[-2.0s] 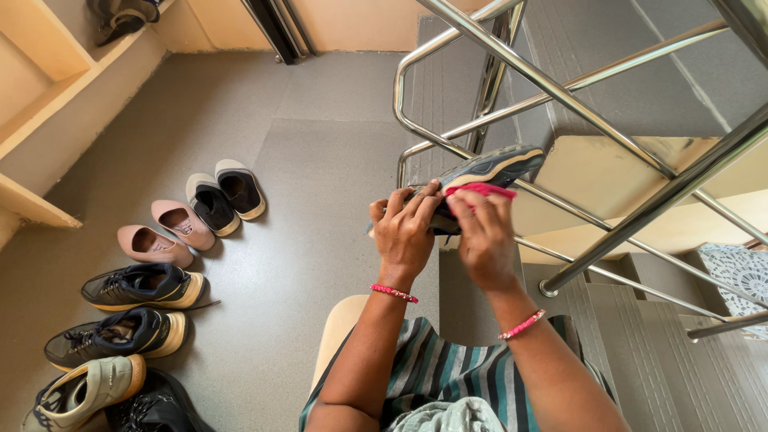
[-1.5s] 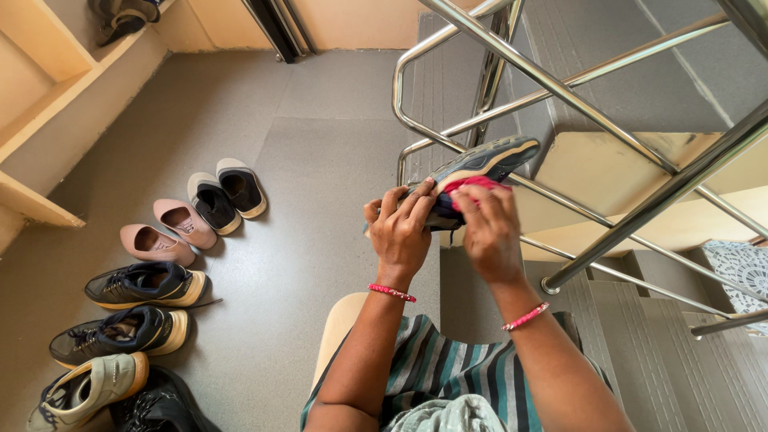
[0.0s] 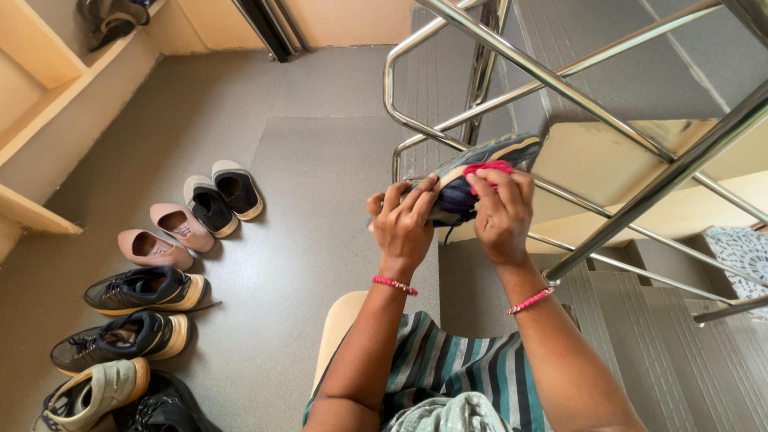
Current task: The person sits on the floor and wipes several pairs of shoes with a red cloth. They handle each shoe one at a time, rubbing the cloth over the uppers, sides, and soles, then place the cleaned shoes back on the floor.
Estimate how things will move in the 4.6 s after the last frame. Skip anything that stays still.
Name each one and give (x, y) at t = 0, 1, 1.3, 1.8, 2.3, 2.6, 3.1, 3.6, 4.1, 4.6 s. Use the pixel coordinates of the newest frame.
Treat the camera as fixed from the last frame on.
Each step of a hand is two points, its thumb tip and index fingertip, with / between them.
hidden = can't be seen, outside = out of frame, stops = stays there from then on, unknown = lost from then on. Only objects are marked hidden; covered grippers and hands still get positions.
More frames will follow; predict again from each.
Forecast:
red cloth: (487, 173) (493, 162) (481, 165) (496, 159) (478, 168) (475, 167) (462, 180) (484, 162) (481, 165) (486, 159)
left hand: (424, 203)/(435, 185) (414, 195)/(424, 183) (414, 197)/(424, 184) (417, 199)/(427, 184) (418, 200)/(428, 185) (424, 198)/(430, 186) (424, 198)/(428, 199) (421, 198)/(424, 199) stops
right hand: (485, 188)/(473, 174) (491, 179)/(479, 162) (481, 182)/(469, 166) (492, 176)/(480, 159) (478, 180)/(467, 169) (469, 186)/(456, 172) (447, 199)/(438, 185) (485, 179)/(471, 165) (475, 182)/(465, 170) (487, 176)/(476, 162)

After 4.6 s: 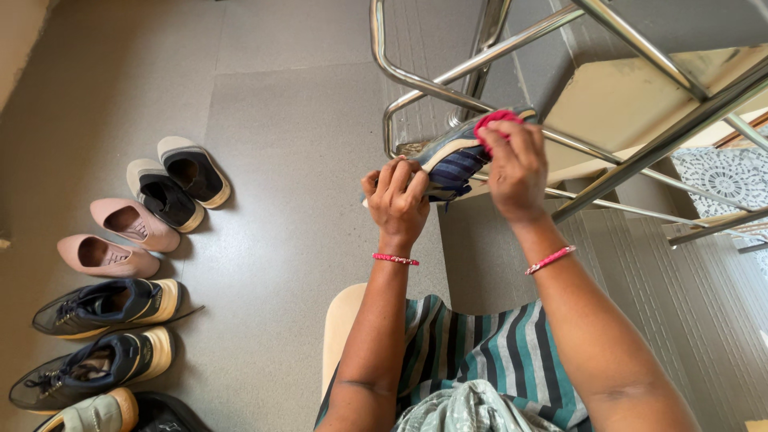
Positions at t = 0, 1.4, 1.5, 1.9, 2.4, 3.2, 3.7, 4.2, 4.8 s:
navy blue sneaker: (452, 158) (454, 153) (458, 151) (468, 148) (467, 157) (463, 165) (460, 162) stops
red cloth: (496, 125) (485, 126) (491, 122) (515, 121) (532, 125) (500, 130) (467, 147) (475, 141) (487, 123)
left hand: (415, 181)/(422, 181) (410, 176)/(420, 143) (416, 177)/(427, 142) (429, 173)/(440, 144) (435, 177)/(443, 158) (436, 177)/(440, 169) (437, 176)/(439, 173) (429, 178)/(435, 172) (423, 180)/(430, 173)
right hand: (497, 145)/(485, 130) (488, 146)/(477, 124) (496, 143)/(485, 124) (516, 145)/(505, 125) (526, 143)/(517, 121) (498, 151)/(483, 137) (471, 166)/(457, 156) (468, 161)/(457, 150) (486, 144)/(472, 127)

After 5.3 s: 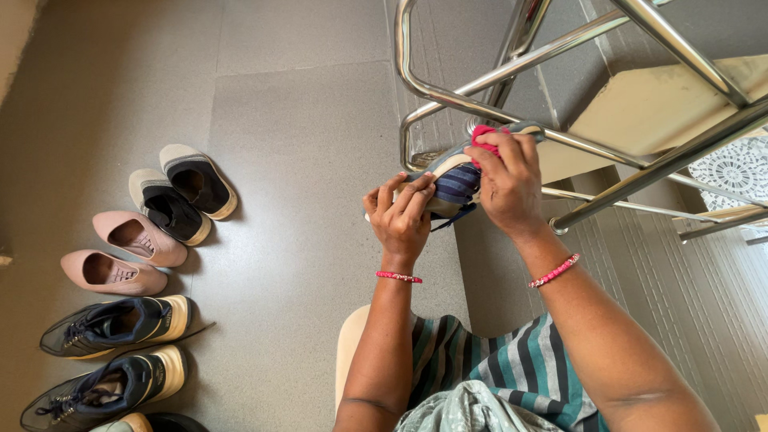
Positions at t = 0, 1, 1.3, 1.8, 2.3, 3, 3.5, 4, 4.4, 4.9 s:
navy blue sneaker: (456, 174) (497, 182) (486, 171) (388, 148) (349, 149) (369, 147) (374, 146) (371, 150) (374, 147) (375, 143)
red cloth: (486, 142) (636, 145) (583, 152) (509, 165) (410, 187) (389, 192) (394, 199) (400, 200) (392, 207) (387, 207)
left hand: (426, 192)/(431, 185) (431, 202)/(434, 180) (423, 206)/(423, 183) (374, 189)/(379, 183) (359, 189)/(367, 182) (370, 188)/(374, 182) stops
right hand: (484, 162)/(469, 148) (667, 127)/(645, 128) (589, 133)/(605, 143) (515, 171)/(530, 153) (416, 216)/(400, 195) (400, 214)/(379, 201) (408, 219)/(387, 207) (404, 230)/(383, 219) (406, 239)/(380, 227) (407, 229)/(383, 219)

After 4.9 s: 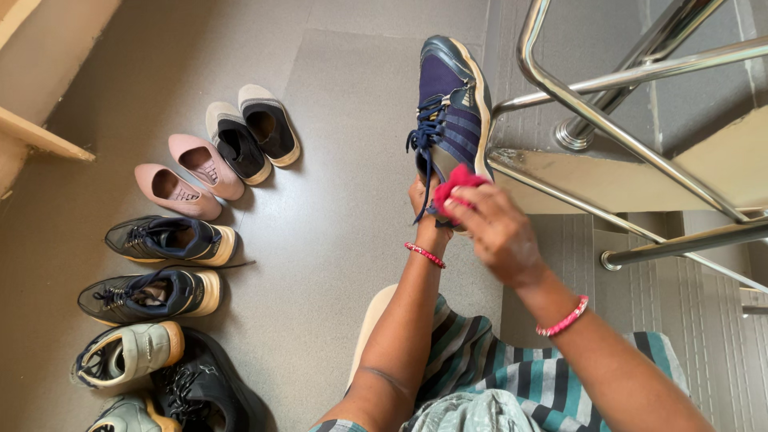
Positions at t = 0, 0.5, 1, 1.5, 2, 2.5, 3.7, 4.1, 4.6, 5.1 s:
navy blue sneaker: (452, 124) (454, 124) (448, 128) (453, 129) (457, 126) (475, 131) (481, 126) (455, 130) (486, 149) (497, 152)
red cloth: (458, 188) (462, 184) (445, 205) (473, 181) (465, 190) (480, 176) (477, 181) (468, 193) (500, 175) (507, 182)
left hand: (439, 168)/(442, 163) (437, 165)/(443, 162) (434, 164)/(441, 161) (437, 166)/(444, 162) (438, 163)/(444, 156) (447, 168)/(451, 167) (445, 169)/(446, 163) (431, 164)/(436, 166) (450, 175)/(450, 180) (457, 182)/(463, 175)
right hand: (472, 216)/(452, 199) (471, 219)/(449, 201) (452, 234)/(434, 219) (478, 210)/(461, 194) (468, 218)/(453, 204) (479, 200)/(467, 187) (479, 205)/(462, 187) (478, 214)/(461, 198) (496, 184)/(485, 168) (498, 193)/(494, 180)

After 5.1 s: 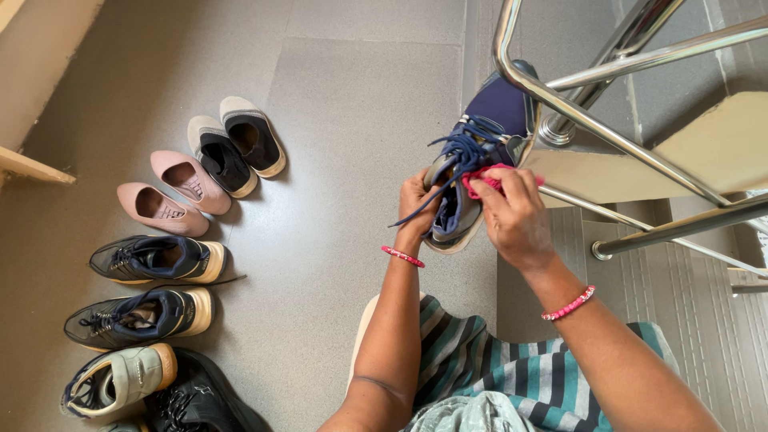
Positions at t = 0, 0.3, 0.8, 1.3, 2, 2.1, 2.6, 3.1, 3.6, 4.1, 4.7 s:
navy blue sneaker: (480, 150) (482, 155) (471, 144) (445, 130) (474, 165) (490, 165) (637, 138) (577, 219) (561, 188) (557, 201) (562, 203)
red cloth: (490, 180) (518, 161) (472, 190) (497, 186) (566, 194) (578, 196) (649, 205) (653, 197) (601, 193) (585, 207) (597, 203)
left hand: (443, 183)/(448, 175) (441, 185)/(448, 176) (437, 176)/(441, 177) (429, 171)/(436, 173) (468, 217)/(454, 188) (461, 221)/(450, 186) (628, 252)/(582, 235) (555, 178)/(556, 188) (500, 183)/(547, 156) (461, 213)/(540, 155) (408, 223)/(530, 156)
right hand: (482, 192)/(476, 179) (519, 173)/(508, 156) (477, 201)/(464, 189) (496, 179)/(493, 157) (533, 200)/(510, 172) (548, 203)/(525, 172) (603, 211)/(658, 165) (688, 186)/(690, 176) (604, 209)/(614, 180) (589, 223)/(590, 203) (600, 222)/(605, 199)

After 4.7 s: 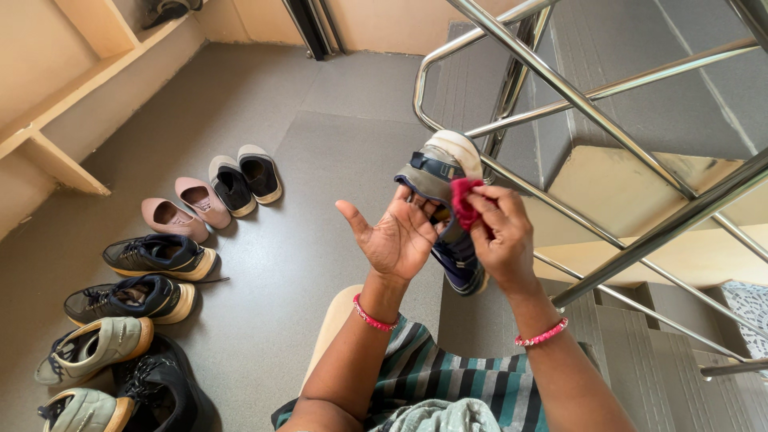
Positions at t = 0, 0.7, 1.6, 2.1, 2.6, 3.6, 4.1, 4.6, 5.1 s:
navy blue sneaker: (446, 202) (437, 195) (429, 196) (415, 190) (421, 194) (445, 200) (448, 202) (447, 208) (445, 226)
red cloth: (466, 199) (457, 205) (459, 215) (436, 221) (444, 221) (473, 218) (455, 209) (444, 215) (464, 205)
left hand: (338, 206)/(424, 168) (327, 211)/(413, 166) (319, 217)/(401, 168) (313, 218)/(390, 163) (317, 216)/(396, 169) (347, 212)/(437, 185) (399, 200)/(449, 193) (414, 206)/(437, 198) (464, 234)/(457, 205)
right hand: (472, 216)/(468, 194) (462, 224)/(455, 205) (461, 225)/(462, 207) (440, 238)/(439, 223) (444, 234)/(446, 218) (473, 223)/(473, 208) (461, 224)/(465, 207) (453, 228)/(450, 211) (490, 209)/(483, 193)

